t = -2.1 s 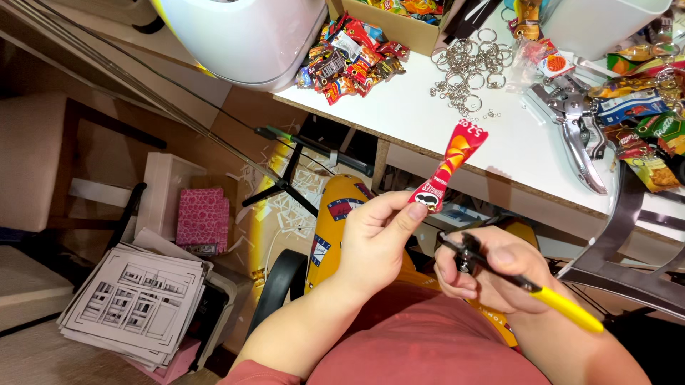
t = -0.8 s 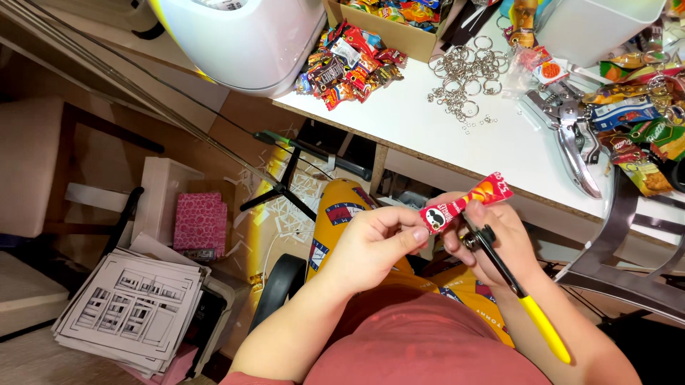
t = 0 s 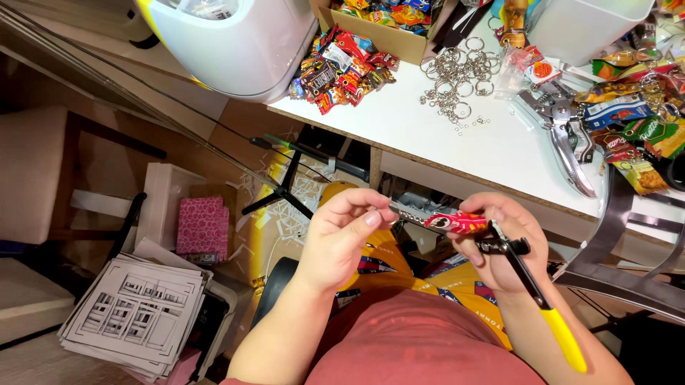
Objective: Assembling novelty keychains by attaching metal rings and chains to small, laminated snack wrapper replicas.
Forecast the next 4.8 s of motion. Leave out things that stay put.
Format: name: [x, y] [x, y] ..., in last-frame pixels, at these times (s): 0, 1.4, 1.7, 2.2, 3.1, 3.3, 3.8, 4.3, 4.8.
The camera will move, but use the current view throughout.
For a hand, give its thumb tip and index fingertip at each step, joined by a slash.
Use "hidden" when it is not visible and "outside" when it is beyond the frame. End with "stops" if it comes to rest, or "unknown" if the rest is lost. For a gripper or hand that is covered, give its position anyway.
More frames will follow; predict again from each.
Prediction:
red mini Pringles wrapper charm: [455, 222] [420, 225] [415, 225] [411, 231] [391, 233] [397, 242] [411, 254] [408, 248] [406, 241]
black pliers with yellow handles: [527, 280] [447, 310] [468, 312] [461, 313] [447, 323] [461, 306] [464, 315] [464, 317] [487, 312]
metal key ring with chain: [398, 212] [378, 199] [370, 190] [384, 207] hidden hidden [436, 262] [430, 256] [435, 251]
left hand: [377, 215]/[384, 200] [387, 213]/[378, 187] [366, 200]/[367, 187] [394, 220]/[379, 239] [388, 220]/[413, 227] [399, 241]/[415, 243] [414, 265]/[392, 274] [409, 259]/[399, 267] [402, 248]/[416, 238]
right hand: [495, 215]/[467, 207] [440, 233]/[423, 247] [442, 232]/[423, 244] [433, 237]/[421, 256] [404, 274]/[404, 274] [436, 239]/[427, 221] [433, 242]/[421, 253] [426, 247]/[421, 249] [436, 236]/[439, 250]

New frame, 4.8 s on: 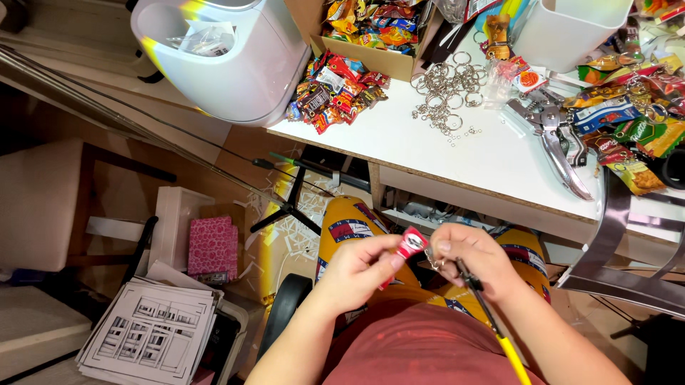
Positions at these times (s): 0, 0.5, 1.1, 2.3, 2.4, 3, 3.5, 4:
red mini Pringles wrapper charm: [405, 251] [383, 246] [394, 251] [392, 258] [391, 258] [405, 262] [410, 263] [412, 263]
black pliers with yellow handles: [490, 319] [492, 322] [462, 323] [456, 322] [467, 322] [519, 303] stops
metal key ring with chain: [435, 260] hidden hidden hidden hidden [436, 244] stops
left hand: [400, 258]/[414, 248] [382, 247]/[395, 234] [392, 255]/[405, 252] [401, 246]/[407, 242] [402, 247]/[407, 245] [415, 253]/[418, 249] [421, 253]/[423, 251] [422, 253]/[425, 250]
right hand: [435, 244]/[439, 258] [454, 247]/[441, 248] [426, 256]/[413, 242] [436, 246]/[424, 247] [439, 246]/[425, 248] [457, 242]/[450, 236] stops

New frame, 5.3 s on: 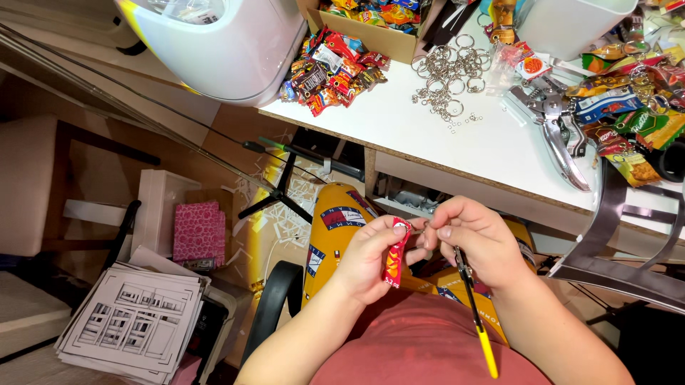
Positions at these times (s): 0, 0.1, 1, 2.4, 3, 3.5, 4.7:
red mini Pringles wrapper charm: [396, 253] [396, 256] [396, 256] [394, 242] [396, 240] [396, 242] [396, 234]
black pliers with yellow handles: [473, 307] [480, 308] [433, 305] [422, 296] [423, 293] [420, 294] [411, 287]
right hand: [439, 232]/[433, 225] [439, 234]/[434, 229] [417, 246]/[411, 225] [417, 232]/[416, 236] [421, 225]/[420, 230] [417, 231]/[416, 235] [413, 238]/[409, 238]

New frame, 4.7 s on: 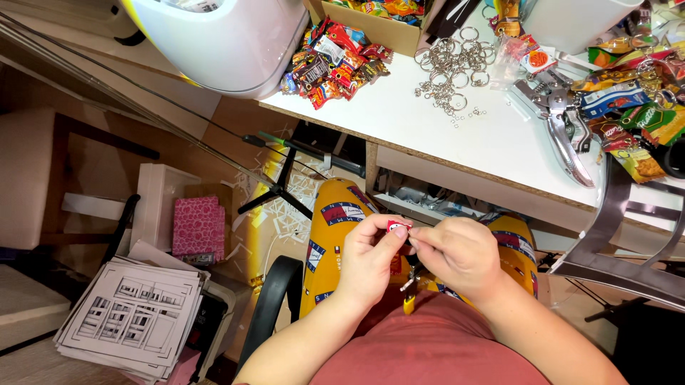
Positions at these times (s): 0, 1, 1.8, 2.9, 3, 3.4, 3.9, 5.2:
red mini Pringles wrapper charm: [397, 230] [383, 231] [404, 230] [402, 231] [401, 232] [400, 239] stops
black pliers with yellow handles: [412, 283] [402, 309] [419, 290] [422, 300] [418, 300] [414, 291] [406, 280] [403, 281]
metal key ring with chain: hidden [372, 213] [406, 228] hidden hidden [411, 232] hidden [402, 239]
left hand: [401, 227]/[404, 225] [370, 211]/[373, 209] [403, 238]/[416, 214] [411, 241]/[412, 205] [411, 242]/[410, 205] [408, 243]/[412, 227] [404, 235]/[412, 235] [404, 242]/[411, 238]
right hand: [415, 235]/[410, 234] [391, 276]/[388, 268] [414, 231]/[410, 228] [414, 236]/[410, 235] [414, 235]/[410, 236] [418, 230]/[418, 233] [411, 234]/[411, 237] [413, 240]/[415, 240]

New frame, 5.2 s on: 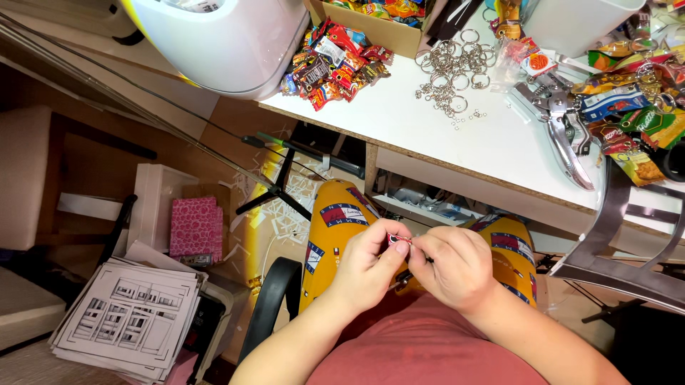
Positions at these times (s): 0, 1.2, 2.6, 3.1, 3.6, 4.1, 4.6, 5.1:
red mini Pringles wrapper charm: [396, 242] [405, 251] [401, 264] [400, 261] [399, 254] [399, 254] [402, 233] [389, 215]
black pliers with yellow handles: [402, 282] [398, 278] [407, 294] [412, 292] [420, 297] [424, 294] [432, 273] [418, 231]
metal key ring with chain: [402, 240] hidden [396, 246] [404, 248] [412, 251] [415, 250] [400, 232] [385, 219]
left hand: [405, 243]/[411, 239] [397, 248]/[417, 244] [407, 266]/[404, 238] [408, 261]/[404, 252] [411, 253]/[414, 245] [407, 252]/[413, 247] [392, 233]/[397, 230] [374, 220]/[380, 214]
right hand: [413, 241]/[415, 241] [410, 250]/[416, 250] [415, 259]/[415, 259] [419, 265]/[413, 256] [421, 257]/[418, 251] [424, 247]/[425, 247] [453, 265]/[426, 212] [410, 225]/[422, 213]

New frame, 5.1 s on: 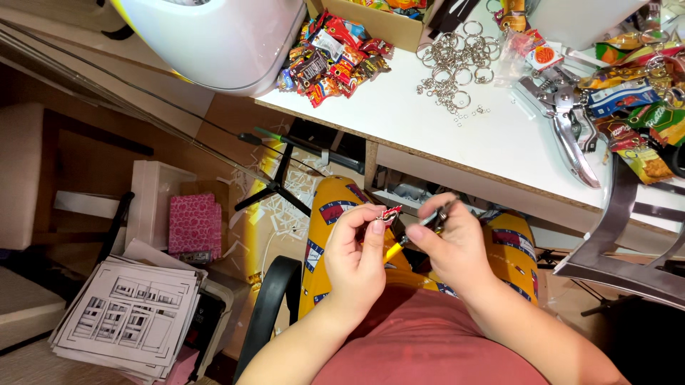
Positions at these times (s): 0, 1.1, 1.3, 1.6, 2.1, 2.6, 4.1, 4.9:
red mini Pringles wrapper charm: [390, 215] [390, 224] [394, 230] [390, 225] [400, 232] [400, 234] [400, 233] [387, 226]
black pliers with yellow handles: [420, 230] [422, 248] [417, 239] [409, 270] [411, 250] [411, 251] [424, 294] [439, 306]
metal key ring with chain: [385, 219] [393, 222] [398, 228] [394, 224] hidden hidden hidden hidden
left hand: [375, 220]/[380, 214] [385, 229]/[389, 221] [389, 233]/[392, 227] [384, 230]/[389, 224] [390, 238]/[397, 232] [388, 240]/[398, 238] [385, 241]/[392, 238] [376, 234]/[385, 231]
right hand: [411, 224]/[423, 212] [425, 250]/[427, 228] [404, 249]/[431, 224] [386, 297]/[424, 236] [401, 255]/[412, 236] [399, 254]/[414, 236] [411, 298]/[401, 277] [428, 243]/[404, 254]

